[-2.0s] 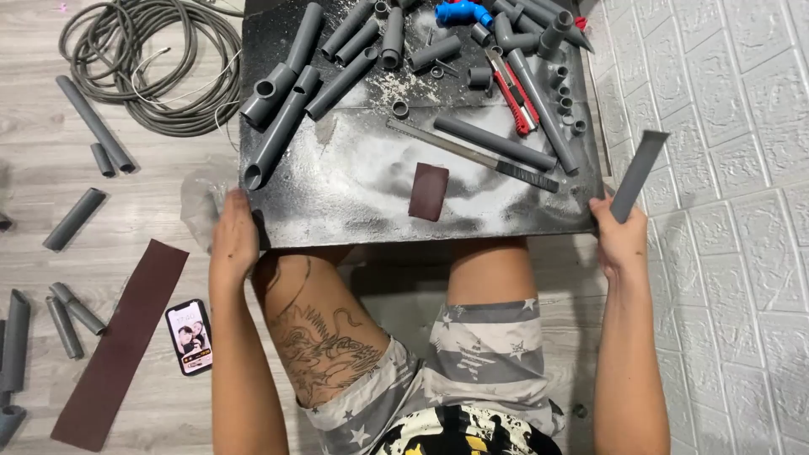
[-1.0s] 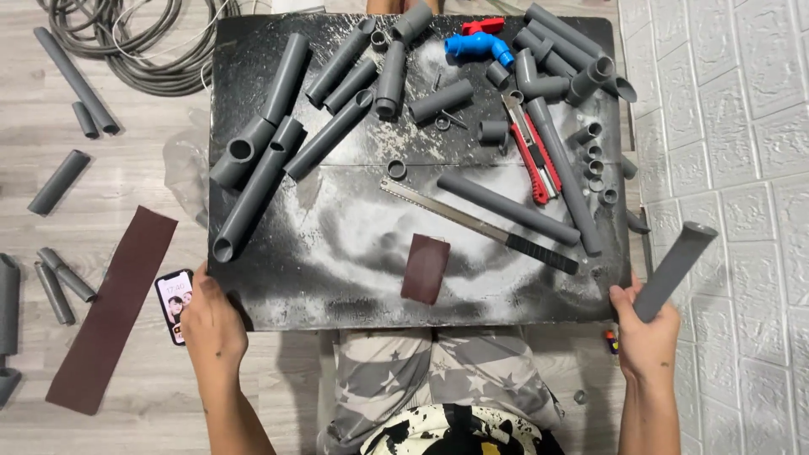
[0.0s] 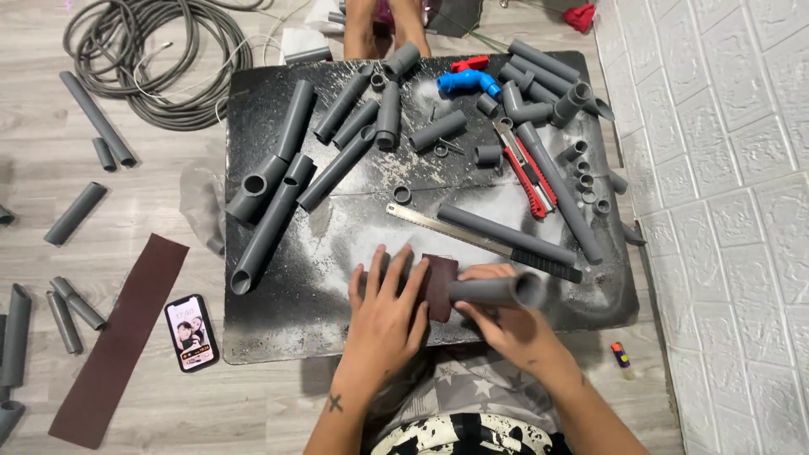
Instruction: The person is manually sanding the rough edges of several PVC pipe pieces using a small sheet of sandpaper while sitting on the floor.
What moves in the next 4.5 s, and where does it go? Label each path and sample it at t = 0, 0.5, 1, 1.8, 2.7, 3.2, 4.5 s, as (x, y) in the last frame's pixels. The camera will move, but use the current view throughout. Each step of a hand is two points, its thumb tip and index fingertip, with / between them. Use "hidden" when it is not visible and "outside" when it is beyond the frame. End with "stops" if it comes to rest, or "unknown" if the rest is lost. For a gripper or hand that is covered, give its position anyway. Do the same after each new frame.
gray PVC pipe with flared end: (496, 291) (464, 290) (464, 281) (464, 278) (463, 275) (472, 281) (476, 294)
left hand: (422, 306)/(425, 261) (442, 301)/(424, 261) (435, 305)/(429, 252) (435, 306)/(425, 252) (436, 303)/(425, 251) stops
right hand: (458, 305)/(462, 281) (445, 299)/(448, 283) (446, 295)/(448, 280) (446, 292)/(447, 275) (441, 288)/(445, 267) (449, 297)/(450, 273) (446, 307)/(447, 282)

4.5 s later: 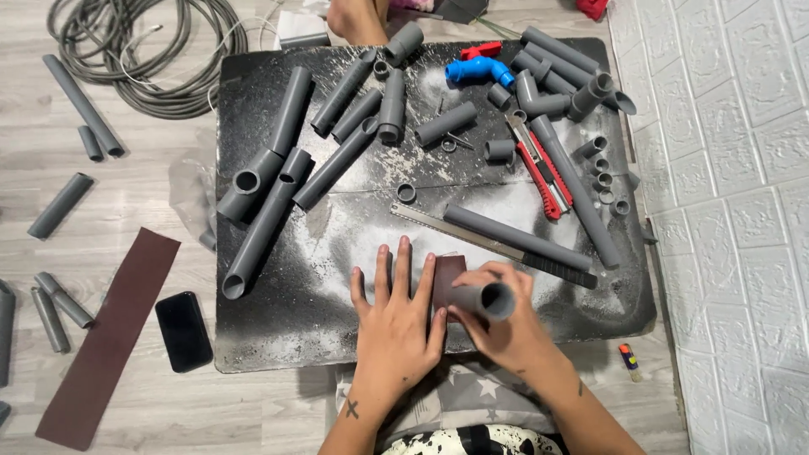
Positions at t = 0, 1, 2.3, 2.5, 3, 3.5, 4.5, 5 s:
gray PVC pipe with flared end: (484, 300) (492, 299) (488, 292) (467, 301) (466, 290) (468, 290) (477, 283) (477, 289)
right hand: (452, 313)/(454, 287) (457, 306)/(462, 281) (456, 298)/(457, 275) (442, 304)/(442, 280) (448, 297)/(444, 273) (452, 298)/(445, 272) (457, 293)/(452, 271) (454, 303)/(453, 281)

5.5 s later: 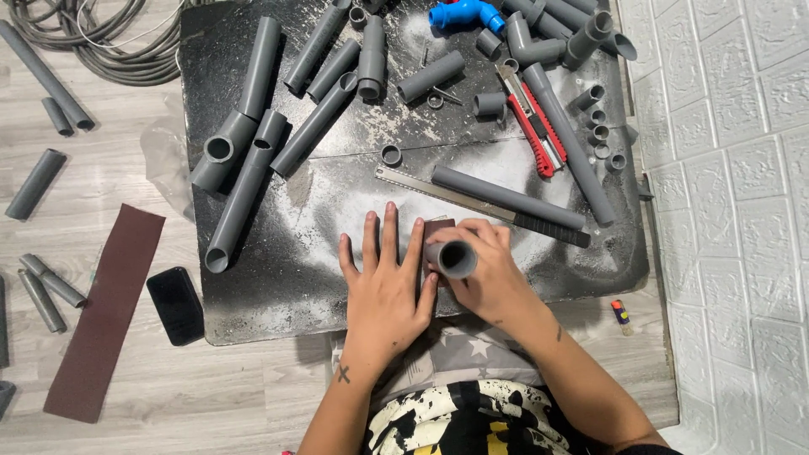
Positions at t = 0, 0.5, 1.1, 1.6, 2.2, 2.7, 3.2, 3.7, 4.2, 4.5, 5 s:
gray PVC pipe with flared end: (451, 258) (455, 242) (453, 260) (455, 242) (460, 260) (454, 248) (464, 244) (468, 252) (465, 260) (472, 237) (474, 238)
right hand: (439, 267)/(431, 242) (434, 254)/(432, 231) (444, 268)/(434, 248) (435, 256)/(432, 233) (442, 271)/(438, 250) (434, 261)/(430, 239) (443, 258)/(438, 236) (447, 269)/(443, 245) (441, 274)/(439, 250) (450, 253)/(449, 230) (447, 252)/(446, 234)

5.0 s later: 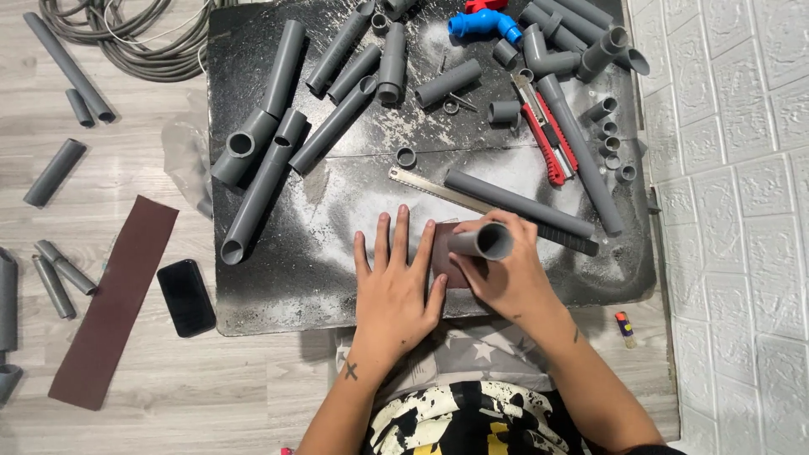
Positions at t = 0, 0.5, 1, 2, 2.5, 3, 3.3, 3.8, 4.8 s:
gray PVC pipe with flared end: (484, 241) (480, 255) (465, 241) (455, 242) (451, 236) (447, 232) (463, 232) (475, 240) (480, 244)
left hand: (445, 277)/(433, 222) (446, 277)/(433, 222) (447, 277)/(434, 222) (539, 400)/(549, 396) unknown

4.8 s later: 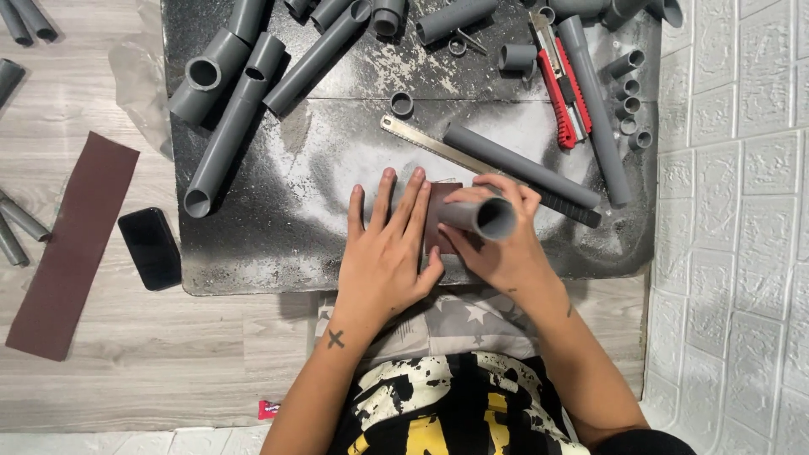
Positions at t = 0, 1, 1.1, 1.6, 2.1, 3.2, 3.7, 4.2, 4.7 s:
gray PVC pipe with flared end: (480, 217) (465, 227) (469, 212) (491, 213) (463, 223) (459, 219) (485, 208) (463, 221) (478, 201)

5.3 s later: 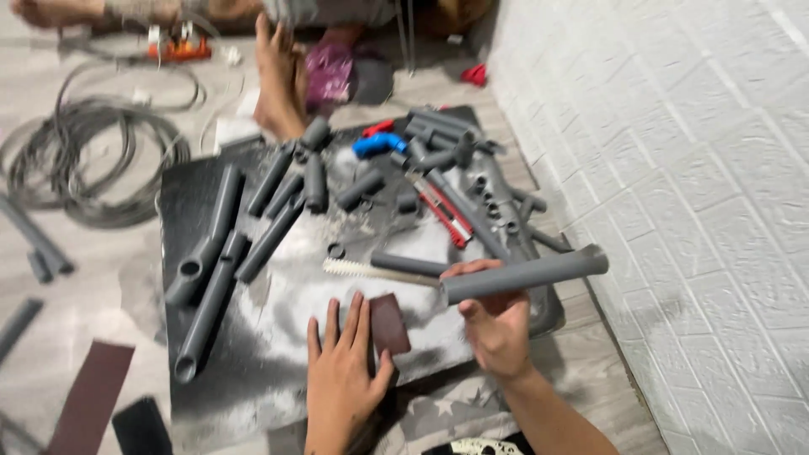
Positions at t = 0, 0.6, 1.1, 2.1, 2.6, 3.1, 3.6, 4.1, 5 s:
gray PVC pipe with flared end: (525, 276) (560, 357) (458, 306) (462, 288) (426, 292) (413, 338) (416, 307) (415, 318) (394, 314)
left hand: (385, 353)/(366, 301) (386, 356)/(366, 302) (368, 356)/(372, 342) outside (315, 351)/(317, 329) (389, 353)/(365, 302) stops
right hand: (462, 304)/(466, 274) (472, 425)/(470, 355) (425, 352)/(413, 310) (401, 316)/(403, 286) (382, 325)/(383, 300) (398, 342)/(397, 325) (395, 323)/(394, 311) (396, 332)/(394, 315) (415, 325)/(410, 287)

